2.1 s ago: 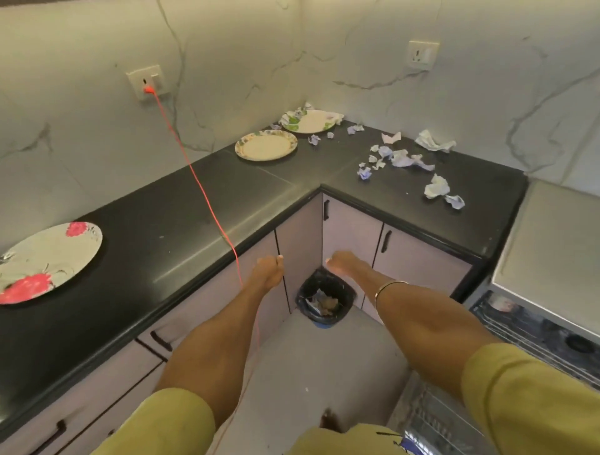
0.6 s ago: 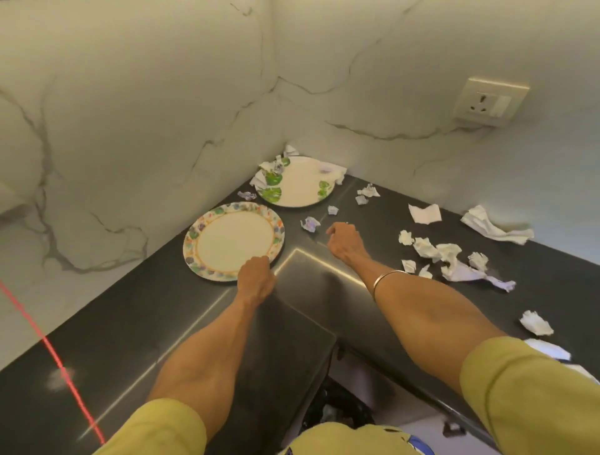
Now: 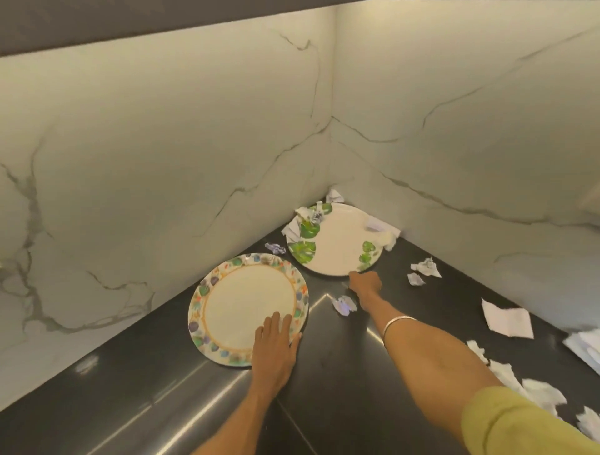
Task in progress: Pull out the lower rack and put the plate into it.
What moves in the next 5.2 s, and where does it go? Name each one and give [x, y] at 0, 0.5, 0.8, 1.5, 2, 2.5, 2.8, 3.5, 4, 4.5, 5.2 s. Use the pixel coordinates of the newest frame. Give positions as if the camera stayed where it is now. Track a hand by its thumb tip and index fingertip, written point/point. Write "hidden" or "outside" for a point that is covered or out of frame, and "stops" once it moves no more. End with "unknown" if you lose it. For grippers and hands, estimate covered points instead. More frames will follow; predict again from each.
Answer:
plate with colorful patterned rim: [247, 306] [252, 297] [249, 281] [288, 254] [360, 316] outside outside hidden hidden hidden hidden
white plate with green leaf print: [336, 239] [333, 234] [333, 221] [370, 206] [501, 314] outside hidden hidden hidden hidden hidden
left hand: [298, 341]/[288, 332] [292, 334]/[288, 319] [289, 287]/[291, 269] [296, 245]/[289, 240] [381, 300]/[366, 290] outside outside unknown
right hand: [349, 275]/[357, 280] [342, 256]/[349, 254] [346, 237]/[347, 234] [400, 198]/[399, 196] [557, 316]/[555, 305] outside unknown

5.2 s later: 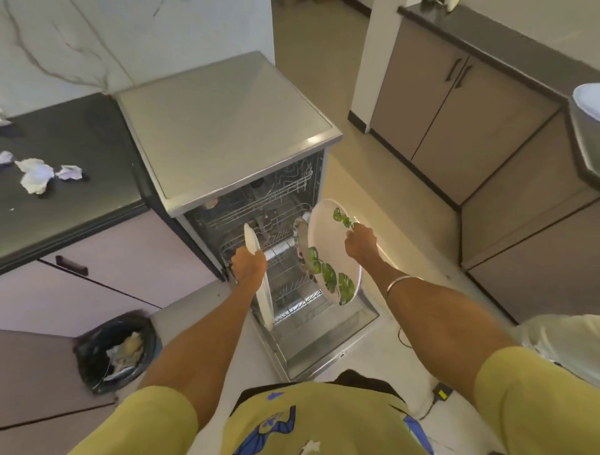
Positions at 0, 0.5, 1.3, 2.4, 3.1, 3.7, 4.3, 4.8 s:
plate with colorful patterned rim: [260, 277] [275, 254] [287, 230] [289, 238] [293, 241] [297, 244] [303, 261] [303, 261]
white plate with green leaf print: [334, 251] [327, 230] [304, 231] [299, 237] [299, 237] [303, 248] stops
left hand: [258, 252]/[246, 256] [269, 240]/[259, 245] [292, 237]/[288, 240] [301, 245]/[299, 246] [303, 242]/[300, 252] [303, 254]/[303, 256] [312, 315]/[304, 306] [312, 312]/[308, 305]
right hand: [350, 233]/[351, 233] [336, 209]/[338, 211] [311, 226]/[312, 219] [300, 235]/[304, 230] [305, 243]/[306, 231] [323, 242]/[318, 238] [345, 285]/[336, 281] [326, 297]/[321, 297]

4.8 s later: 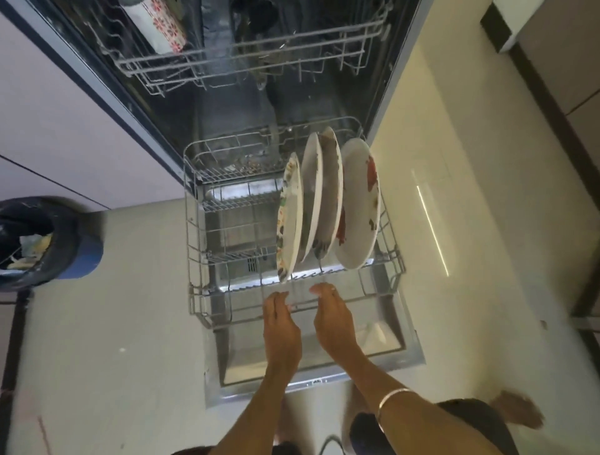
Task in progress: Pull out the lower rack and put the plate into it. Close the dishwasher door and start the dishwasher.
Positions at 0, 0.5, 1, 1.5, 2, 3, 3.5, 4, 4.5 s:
lower wire dishwasher rack: [289, 225] [283, 210] [276, 170] [272, 159] [270, 146] [267, 130] [270, 130] [269, 136] [269, 136]
left hand: [284, 308]/[285, 292] [277, 266]/[279, 253] [268, 204]/[271, 193] [266, 185]/[263, 171] [264, 163]/[256, 148] [261, 132]/[252, 118] [265, 131]/[251, 114] [267, 195]/[256, 178] [284, 228]/[270, 214]
right hand: [318, 294]/[312, 288] [321, 255]/[310, 252] [308, 197]/[301, 188] [304, 179]/[297, 177] [298, 157]/[292, 157] [289, 125]/[285, 130] [289, 128]/[284, 131] [320, 172]/[318, 159] [316, 218]/[319, 201]

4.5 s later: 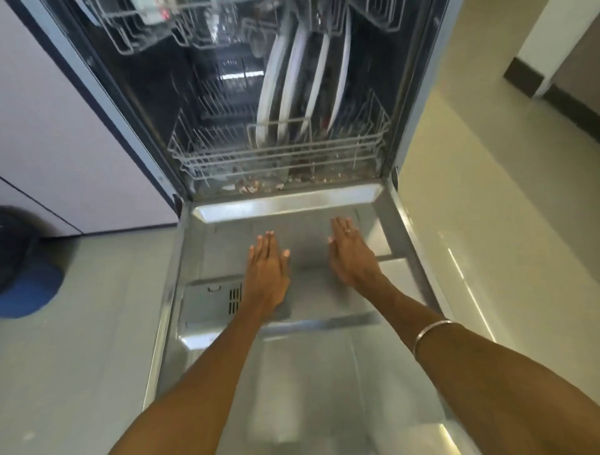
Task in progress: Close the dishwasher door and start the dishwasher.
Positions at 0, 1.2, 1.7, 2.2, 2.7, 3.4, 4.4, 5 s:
stainless steel dishwasher door: [305, 328] [300, 324] [306, 333] [307, 326] [297, 308] [255, 32] outside outside
left hand: [286, 251]/[270, 235] outside outside outside outside unknown
right hand: [334, 240]/[338, 220] outside outside outside outside unknown

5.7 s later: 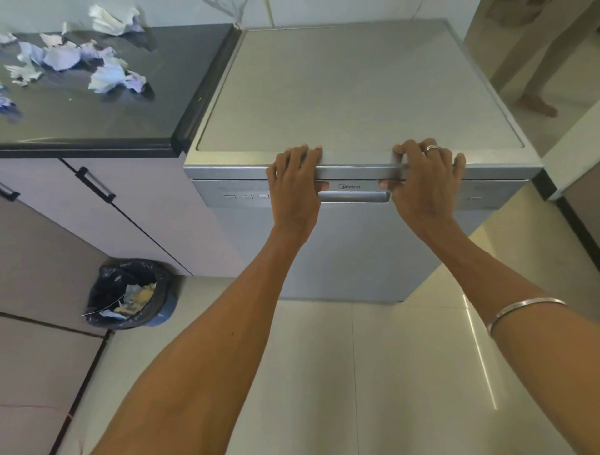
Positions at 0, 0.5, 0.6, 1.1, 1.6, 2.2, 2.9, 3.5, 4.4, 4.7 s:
stainless steel dishwasher door: [349, 235] [335, 246] stops
left hand: [320, 186]/[316, 154] [320, 191]/[312, 151] [311, 198]/[299, 160] [215, 46]/[211, 39] outside outside outside outside outside outside
right hand: [387, 182]/[401, 154] [390, 187]/[395, 163] [386, 185]/[388, 158] [345, 23]/[377, 29] outside outside outside outside outside outside

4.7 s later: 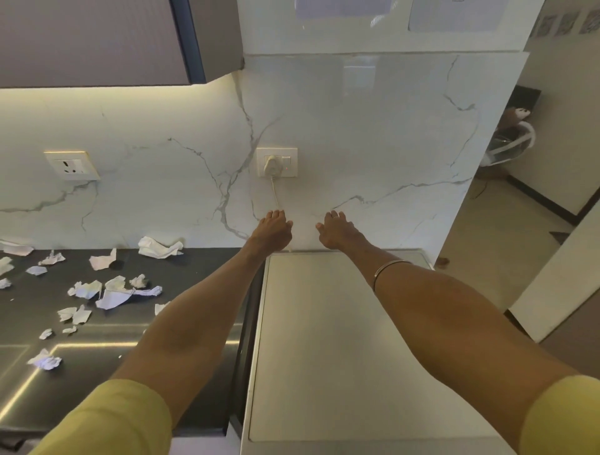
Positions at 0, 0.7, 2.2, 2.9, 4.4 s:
left hand: [285, 224]/[279, 217] [295, 319]/[286, 305] outside/[268, 443] outside/[271, 450] outside
right hand: [320, 225]/[331, 217] [337, 312]/[345, 301] outside/[350, 454] outside/[348, 452] outside

